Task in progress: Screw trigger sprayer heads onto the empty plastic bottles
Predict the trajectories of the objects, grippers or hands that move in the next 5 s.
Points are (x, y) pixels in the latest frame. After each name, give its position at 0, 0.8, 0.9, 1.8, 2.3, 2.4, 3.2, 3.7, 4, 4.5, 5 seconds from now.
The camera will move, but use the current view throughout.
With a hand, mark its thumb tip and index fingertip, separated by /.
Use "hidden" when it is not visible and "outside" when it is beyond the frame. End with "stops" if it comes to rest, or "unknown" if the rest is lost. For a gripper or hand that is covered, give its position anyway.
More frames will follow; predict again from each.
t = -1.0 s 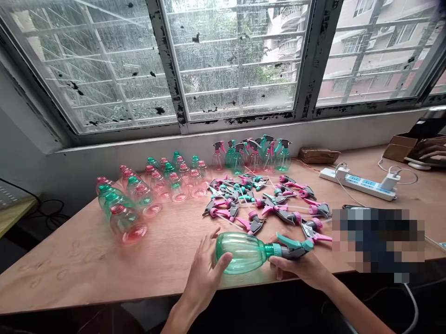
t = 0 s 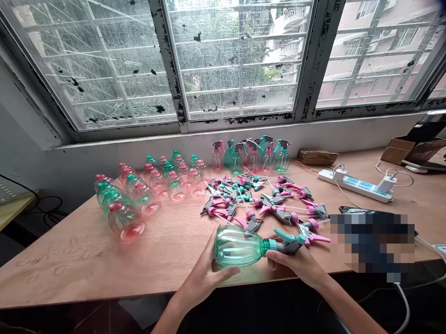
left hand: (238, 266)/(221, 221) (236, 265)/(219, 220) (232, 259)/(223, 223) (229, 250)/(228, 223) (236, 265)/(218, 219) stops
right hand: (267, 252)/(265, 248) (266, 249)/(274, 262) (266, 251)/(274, 263) (264, 255)/(265, 248) (268, 244)/(268, 244) (266, 248)/(269, 251) (268, 245)/(268, 247) (266, 248)/(269, 253) (266, 247)/(270, 255) (266, 247)/(271, 255) (269, 249)/(267, 243)

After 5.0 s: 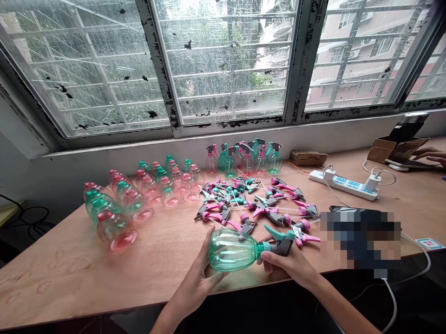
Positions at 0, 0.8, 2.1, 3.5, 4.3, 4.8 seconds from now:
green translucent plastic bottle: (233, 250) (228, 266) (213, 288) (212, 172) stops
teal and grey trigger sprayer head: (281, 243) (297, 292) hidden (211, 155) (212, 152) (212, 152)
left hand: (228, 269)/(210, 225) (215, 284)/(205, 236) (195, 280)/(201, 278) (204, 269)/(207, 245) (194, 212)/(187, 194) (197, 186)/(194, 176)
right hand: (261, 253)/(260, 247) (263, 291)/(263, 267) unknown

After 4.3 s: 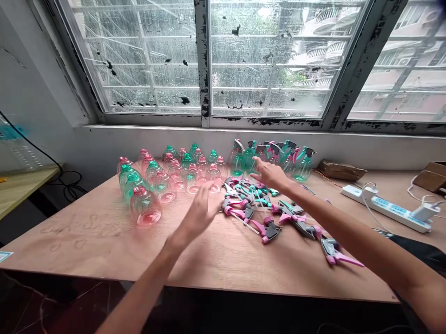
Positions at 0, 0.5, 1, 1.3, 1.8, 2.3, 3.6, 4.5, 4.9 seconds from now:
pink translucent plastic bottle: (213, 178) (218, 176) (225, 238) (243, 256) (227, 243) (227, 240) (249, 237) (254, 251) (255, 251)
pink and grey trigger sprayer head: (269, 230) (269, 230) (276, 246) (275, 259) (266, 254) (348, 259) (293, 247) (302, 247) (306, 251)
left hand: (224, 201)/(219, 182) (225, 176)/(223, 166) (236, 241)/(238, 210) (247, 267)/(256, 236) (233, 252)/(233, 223) (233, 252)/(230, 222) (250, 252)/(233, 218) (260, 274)/(244, 222) (258, 271)/(240, 221)
right hand: (250, 175)/(253, 159) (300, 256)/(289, 238) (279, 269)/(274, 243) (285, 261)/(278, 258) (268, 277)/(271, 261) (383, 252)/(316, 228) (305, 241)/(288, 238) (289, 253)/(287, 252) (292, 260)/(289, 251)

